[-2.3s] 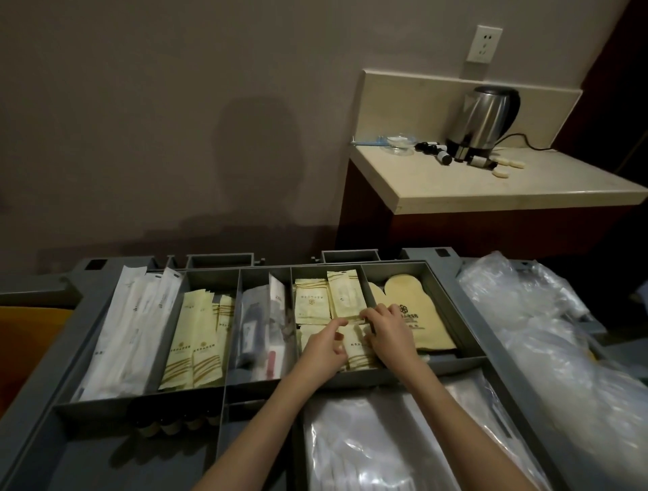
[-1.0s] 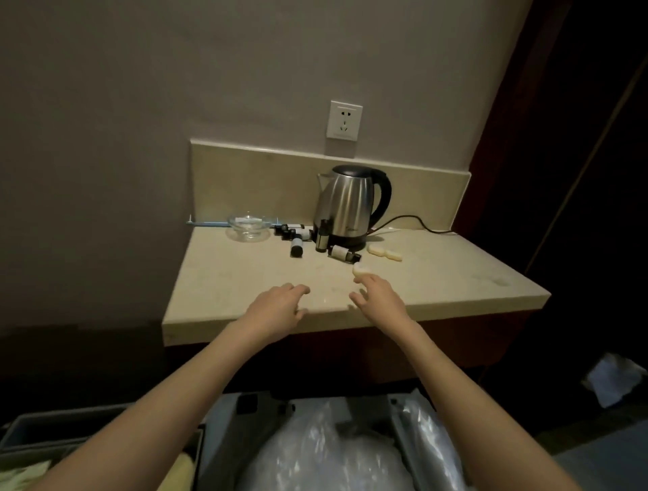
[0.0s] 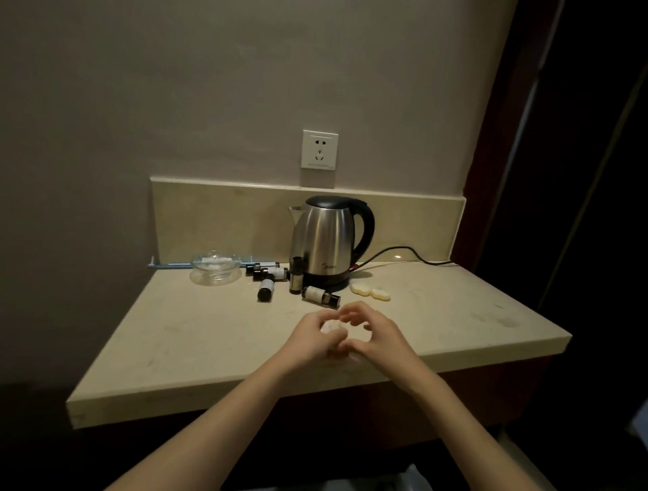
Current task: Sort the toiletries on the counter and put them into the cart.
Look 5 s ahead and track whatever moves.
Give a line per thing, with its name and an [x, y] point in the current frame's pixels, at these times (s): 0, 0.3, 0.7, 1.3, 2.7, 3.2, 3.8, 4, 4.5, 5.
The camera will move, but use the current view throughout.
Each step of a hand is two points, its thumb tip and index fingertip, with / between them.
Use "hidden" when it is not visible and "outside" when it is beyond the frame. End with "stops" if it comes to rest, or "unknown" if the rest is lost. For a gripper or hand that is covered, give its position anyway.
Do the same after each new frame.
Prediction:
small round white soap: [332, 327] [323, 321] [316, 316] [263, 334] hidden hidden hidden hidden hidden hidden
pair of round white soaps: [371, 292] [371, 292] [358, 286] [315, 308] hidden hidden hidden hidden hidden hidden
small dark toiletry bottle with white label: [321, 297] [321, 297] [321, 297] [321, 297] [321, 297] [321, 297] [321, 297] [321, 297] [319, 296] [282, 329]
left hand: [346, 332]/[347, 314] [338, 323]/[340, 310] [328, 311]/[333, 311] [282, 325]/[287, 318] unknown
right hand: [335, 340]/[336, 313] [360, 301]/[367, 285] [353, 293]/[357, 282] [315, 316]/[305, 294] unknown

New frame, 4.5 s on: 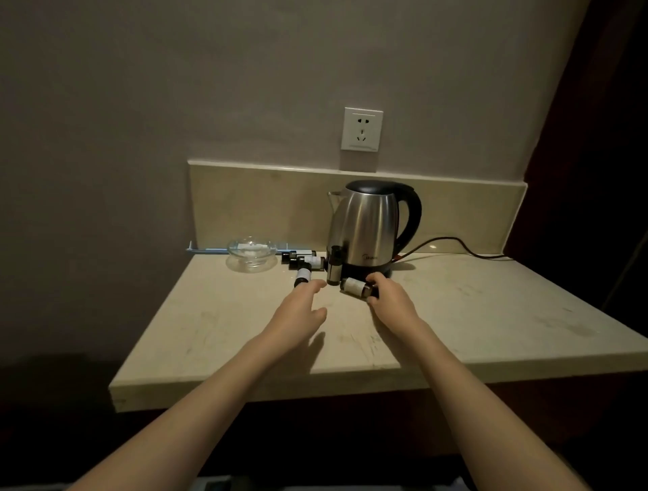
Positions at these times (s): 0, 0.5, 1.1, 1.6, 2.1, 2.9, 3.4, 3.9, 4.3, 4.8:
small dark toiletry bottle with white label: [358, 289] [322, 325] [355, 447] [542, 419] [414, 423] [332, 306] [347, 284] [286, 291] [287, 282] [318, 283]
small dark toiletry bottle with white label: [334, 266] [334, 266] [334, 266] [334, 266] [334, 266] [335, 281] [354, 297] [300, 297] [296, 282] [329, 290]
small dark toiletry bottle with white label: [303, 276] [303, 276] [303, 276] [303, 276] [303, 276] [303, 276] [301, 279] [299, 282] [314, 292] [338, 268]
left hand: [322, 307]/[325, 280] [325, 336]/[319, 295] [379, 453]/[366, 417] [568, 426]/[542, 403] [441, 421]/[415, 405] [351, 295]/[340, 292] [379, 286]/[358, 275] [317, 291]/[301, 285] [313, 282]/[305, 279] [352, 279]/[340, 282]
right hand: [368, 295]/[367, 277] [330, 327]/[323, 311] [428, 438]/[415, 402] [585, 412]/[550, 362] [460, 413]/[430, 364] [346, 265]/[333, 260] [359, 280]/[349, 274] [307, 279]/[291, 272] [319, 299]/[301, 286] [332, 282]/[328, 271]

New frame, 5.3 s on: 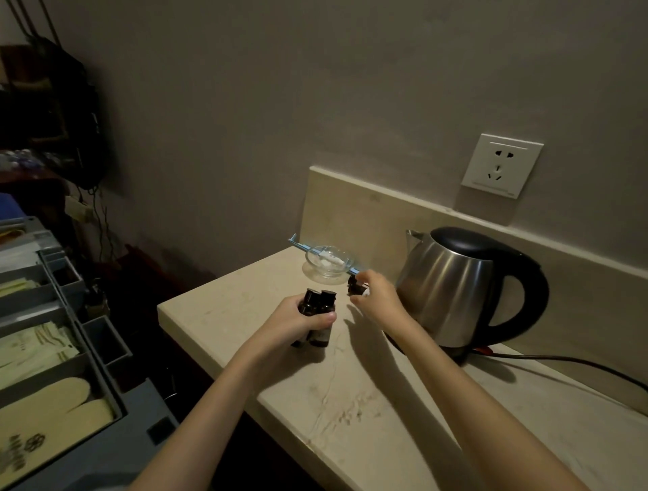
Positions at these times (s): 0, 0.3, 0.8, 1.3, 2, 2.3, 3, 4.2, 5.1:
small dark toiletry bottle with white label: [309, 307] [303, 299] [292, 299] [288, 316] outside hidden hidden outside outside
small dark toiletry bottle with white label: [322, 318] [316, 309] [305, 309] [305, 325] outside hidden hidden outside outside
pair of small dark toiletry bottles: [357, 288] [355, 284] [349, 289] [352, 323] outside outside hidden outside outside
left hand: [335, 315]/[331, 311] [329, 306]/[325, 304] [319, 305]/[317, 298] [317, 322]/[314, 313] outside unknown
right hand: [352, 294]/[357, 274] [345, 293]/[356, 279] [336, 297]/[344, 291] [337, 338]/[345, 326] outside unknown

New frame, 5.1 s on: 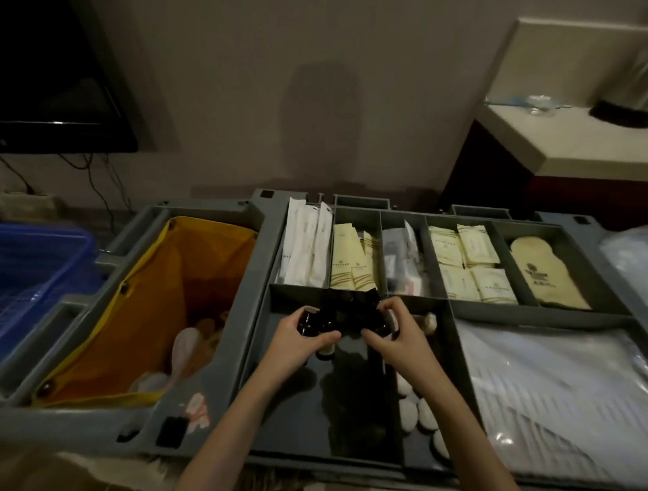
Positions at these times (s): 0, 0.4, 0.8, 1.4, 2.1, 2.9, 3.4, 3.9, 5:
small dark toiletry bottle with white label: [309, 324] [295, 330] [304, 336] [307, 342] [299, 315] [312, 299] [311, 299] hidden hidden
small dark toiletry bottle with white label: [326, 330] [312, 339] [319, 342] [316, 348] [311, 356] [311, 356] [311, 356] hidden hidden
pair of small dark toiletry bottles: [379, 319] [343, 349] [346, 352] [346, 347] [338, 355] [339, 355] [337, 352] hidden hidden
left hand: [341, 333]/[330, 319] [321, 343]/[314, 329] [329, 351]/[317, 329] [325, 347]/[326, 342] [315, 319]/[308, 302] [316, 299]/[313, 278] [312, 298]/[310, 275] [303, 320]/[308, 303] [298, 291]/[298, 272]
right hand: [359, 326]/[370, 312] [329, 356]/[340, 341] [331, 361]/[342, 337] [338, 340]/[340, 325] [334, 343]/[335, 325] [332, 354]/[332, 331] [326, 353]/[327, 333] [295, 327]/[304, 301] [309, 347]/[324, 321]

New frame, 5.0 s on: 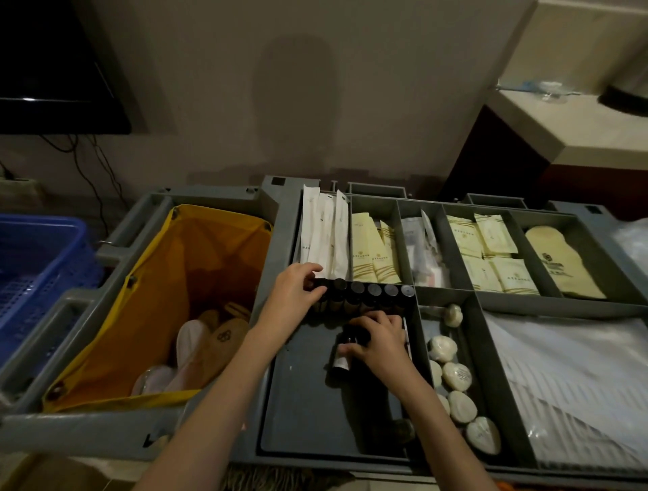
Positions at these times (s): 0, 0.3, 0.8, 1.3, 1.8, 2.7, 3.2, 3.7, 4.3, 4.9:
left hand: [324, 285]/[322, 264] [334, 314]/[334, 296] [324, 324]/[324, 304] [303, 287]/[305, 269] [302, 285]/[305, 266] [375, 329]/[367, 318] [346, 319]/[341, 294] [310, 315]/[310, 293] [301, 301]/[301, 282] [298, 303]/[301, 280]
right hand: [336, 342]/[348, 315] [339, 344]/[348, 317] [329, 336]/[328, 309] [321, 290]/[321, 270] [321, 284]/[320, 268] [386, 328]/[379, 308] [374, 338]/[369, 320] [342, 329]/[342, 303] [327, 313]/[325, 296] [312, 308]/[314, 286]

